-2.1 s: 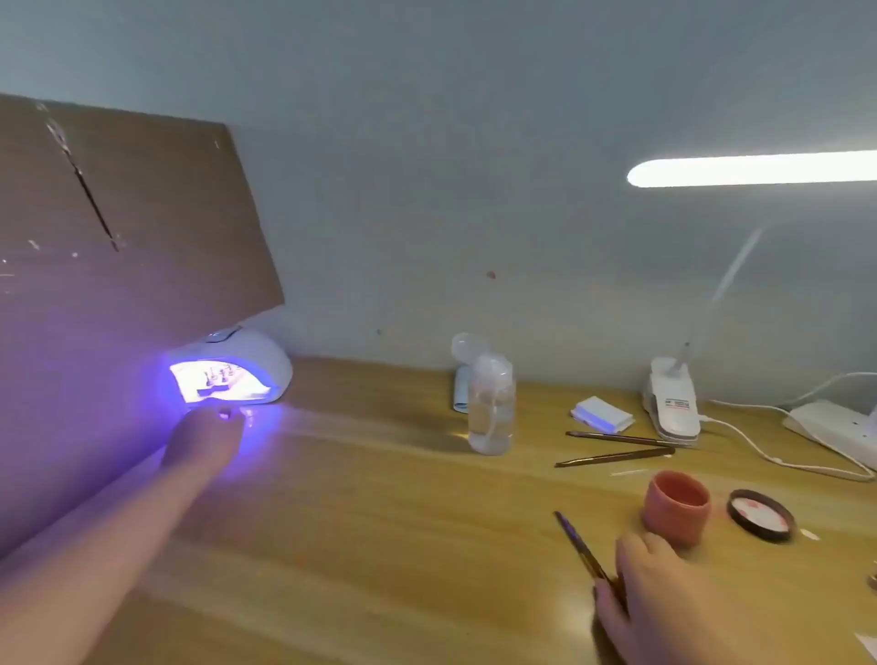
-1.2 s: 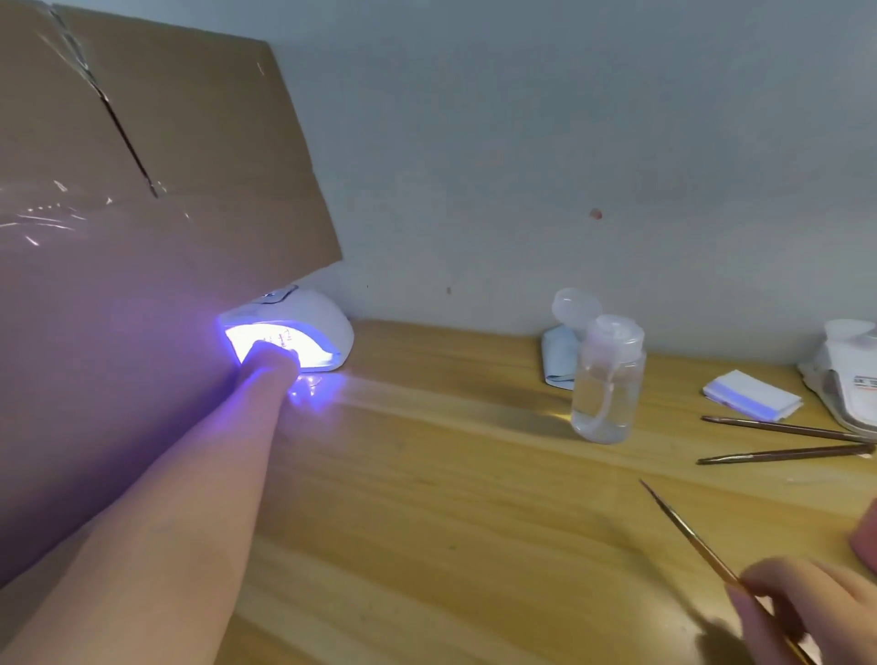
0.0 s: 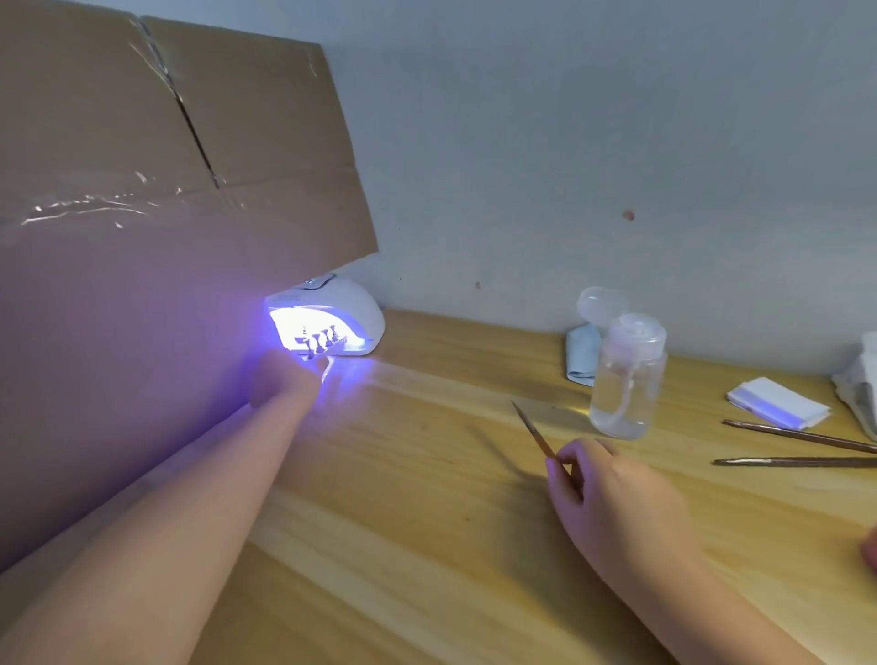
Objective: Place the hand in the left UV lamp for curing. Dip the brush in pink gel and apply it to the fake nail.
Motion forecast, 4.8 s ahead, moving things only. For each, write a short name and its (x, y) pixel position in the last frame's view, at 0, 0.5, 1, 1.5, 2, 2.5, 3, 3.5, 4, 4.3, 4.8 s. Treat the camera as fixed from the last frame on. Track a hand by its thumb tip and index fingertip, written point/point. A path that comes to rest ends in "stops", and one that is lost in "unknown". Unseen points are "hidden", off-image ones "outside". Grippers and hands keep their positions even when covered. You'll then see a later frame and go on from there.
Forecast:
bronze-handled nail brush: (552, 457) outside outside outside outside outside outside outside outside outside outside
wooden nail tip stand: (318, 352) (557, 402) outside outside outside outside stops
fake nail on metal peg: hidden (613, 365) outside outside outside outside outside outside outside outside outside
left hand: (323, 358)/(302, 374) (499, 419)/(490, 423) outside outside outside outside outside outside outside outside outside
right hand: (547, 459)/(559, 466) outside outside outside outside outside outside outside outside outside outside

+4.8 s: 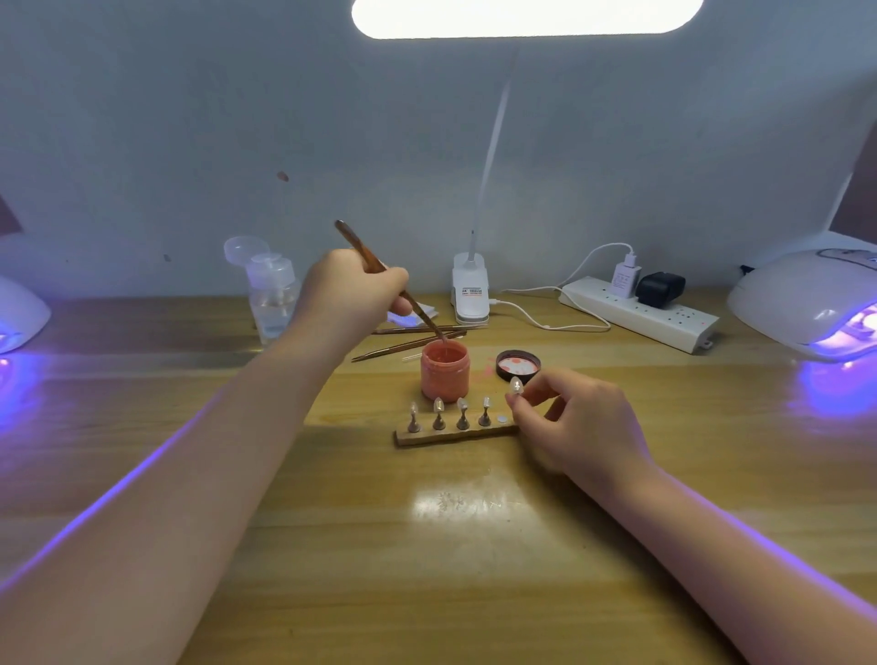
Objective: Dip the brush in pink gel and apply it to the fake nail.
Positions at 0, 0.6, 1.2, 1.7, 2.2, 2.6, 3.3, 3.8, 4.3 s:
bronze-handled nail brush: (391, 280) (379, 331) (425, 422) (415, 433) (414, 428) (421, 425) (413, 291) (389, 297) (363, 321)
fake nail on metal peg: (515, 389) (509, 378) (502, 375) stops
left hand: (395, 271)/(405, 293) (392, 327)/(401, 320) (459, 399)/(465, 380) (444, 408)/(458, 400) (443, 399)/(458, 390) (450, 402)/(462, 390) (428, 299)/(433, 316) (400, 297)/(416, 310) (379, 317)/(395, 328)
right hand: (509, 393)/(520, 402) (505, 387)/(505, 385) (498, 385)/(500, 380) (499, 381)/(501, 380) (498, 383)/(498, 377) (499, 382)/(499, 381) stops

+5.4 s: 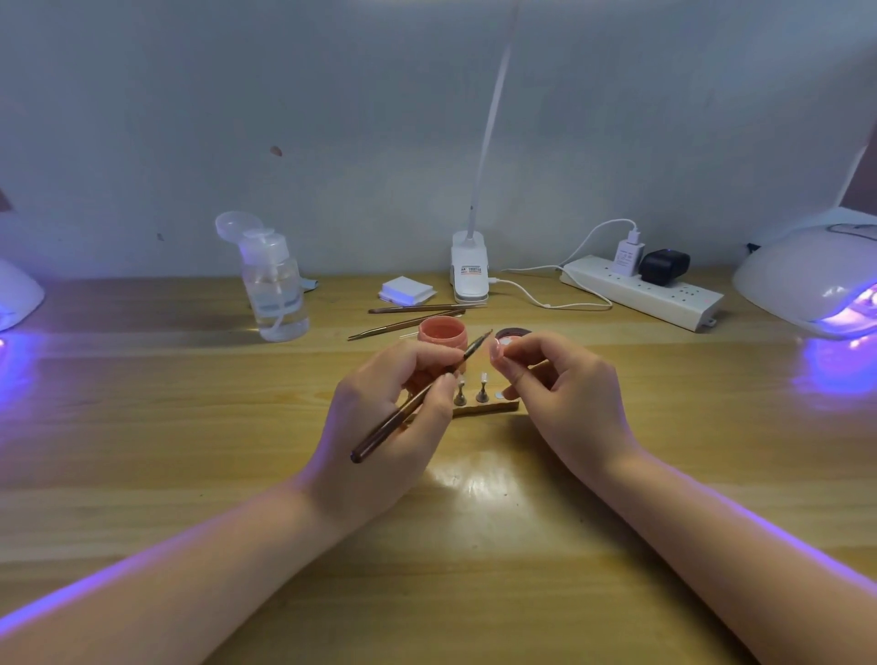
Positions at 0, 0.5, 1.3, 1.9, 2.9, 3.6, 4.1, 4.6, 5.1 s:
bronze-handled nail brush: (421, 396) (420, 411) (415, 413) (391, 261) (339, 290) (428, 393) (422, 407) (423, 400) (408, 414)
left hand: (447, 379)/(465, 357) (453, 387)/(466, 377) (450, 386)/(462, 380) (407, 269)/(411, 284) (356, 290)/(373, 298) (455, 375)/(474, 354) (458, 383)/(470, 368) (456, 379)/(467, 361) (444, 387)/(461, 382)

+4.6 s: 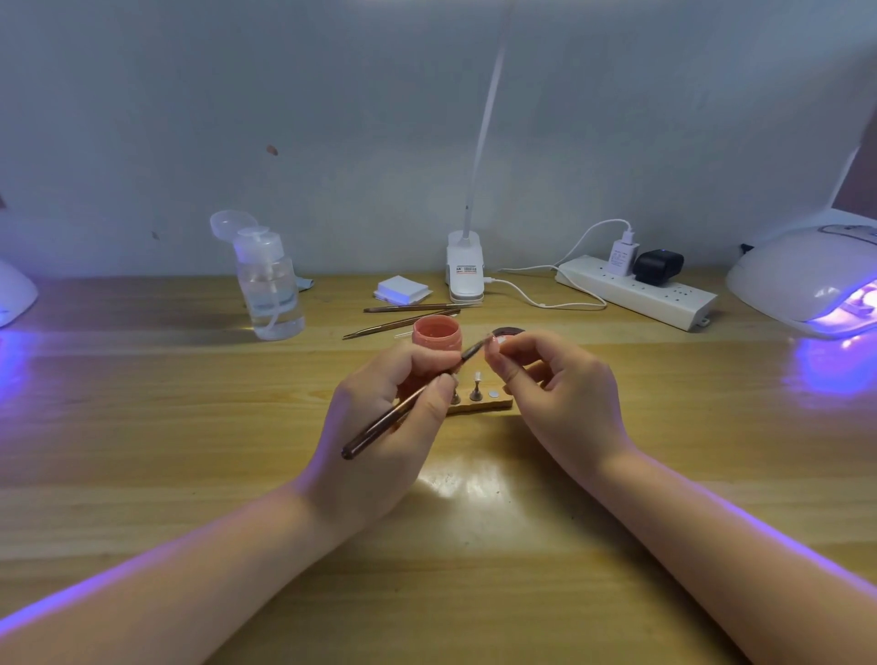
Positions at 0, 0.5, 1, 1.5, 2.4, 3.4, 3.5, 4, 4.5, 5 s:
bronze-handled nail brush: (415, 398) (400, 412) (410, 396) (405, 402) (407, 406) (398, 403) (398, 395) (401, 406) (374, 379) (368, 377)
fake nail on metal peg: (492, 346) (492, 346) (492, 346) (495, 346) (489, 347) (491, 347) (490, 348) (490, 348) (522, 339) (498, 382)
left hand: (448, 377)/(459, 360) (436, 385)/(453, 380) (444, 371)/(456, 361) (440, 384)/(454, 377) (441, 382)/(454, 370) (431, 381)/(450, 376) (435, 375)/(451, 368) (439, 381)/(454, 379) (401, 354)/(422, 345) (386, 354)/(410, 346)
right hand: (490, 354)/(490, 351) (491, 354)/(490, 348) (492, 356)/(490, 348) (492, 355)/(491, 349) (493, 361)/(491, 348) (493, 362)/(490, 353) (494, 362)/(491, 353) (494, 362)/(491, 352) (514, 348)/(517, 345) (488, 376)/(497, 385)

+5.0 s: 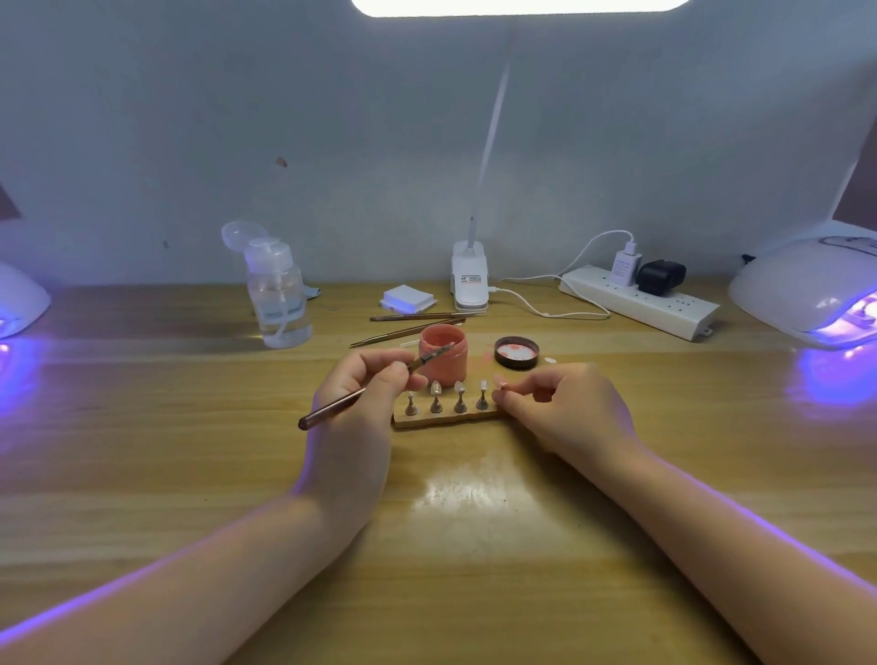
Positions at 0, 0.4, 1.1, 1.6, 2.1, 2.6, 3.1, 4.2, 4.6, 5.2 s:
bronze-handled nail brush: (377, 385) (382, 389) (396, 393) (395, 392) (413, 381) (420, 383) (384, 343) (366, 293) (362, 299) (436, 394)
wooden nail tip stand: (455, 415) (457, 413) (468, 411) stops
fake nail on metal peg: (503, 391) (509, 390) (517, 384) (521, 383) (532, 316) (513, 309) (525, 323) (526, 358) (518, 348) (514, 348)
left hand: (394, 362)/(418, 355) (404, 371)/(425, 360) (417, 376)/(437, 366) (428, 371)/(441, 364) (449, 361)/(468, 342) (457, 361)/(477, 339) (412, 323)/(432, 319) (376, 302)/(397, 314) (380, 288)/(405, 292) (462, 382)/(477, 353)
right hand: (493, 385)/(502, 393) (491, 399)/(525, 399) (504, 383)/(515, 377) (512, 383)/(517, 386) (517, 324)/(519, 326) (509, 330)/(506, 323) (520, 339)/(518, 334) (523, 367)/(522, 370) (512, 357)/(513, 361) (506, 359)/(505, 353)

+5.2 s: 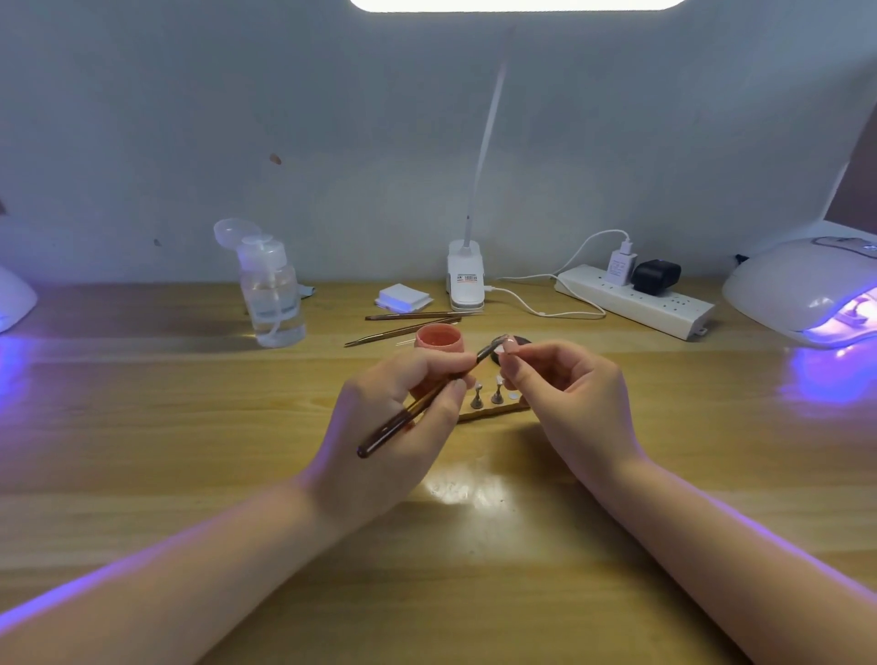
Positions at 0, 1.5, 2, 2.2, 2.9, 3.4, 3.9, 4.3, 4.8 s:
bronze-handled nail brush: (433, 395) (418, 404) (427, 414) (426, 402) (424, 405) (419, 416) (417, 411) (383, 385) (386, 389)
fake nail on metal peg: (511, 348) (504, 349) (506, 351) (500, 353) (501, 354) (505, 352) (505, 352) (512, 372) (514, 381)
left hand: (459, 382)/(475, 353) (451, 384)/(464, 368) (462, 394)/(475, 372) (460, 385)/(469, 358) (459, 391)/(471, 367) (455, 394)/(470, 380) (455, 388)/(469, 381) (403, 363)/(423, 356) (422, 366)/(434, 361)
right hand: (503, 359)/(503, 353) (497, 359)/(498, 359) (505, 357)/(508, 355) (503, 364)/(504, 355) (502, 365)/(503, 356) (501, 358)/(503, 359) (497, 361)/(497, 358) (511, 372)/(516, 387) (502, 383)/(524, 400)

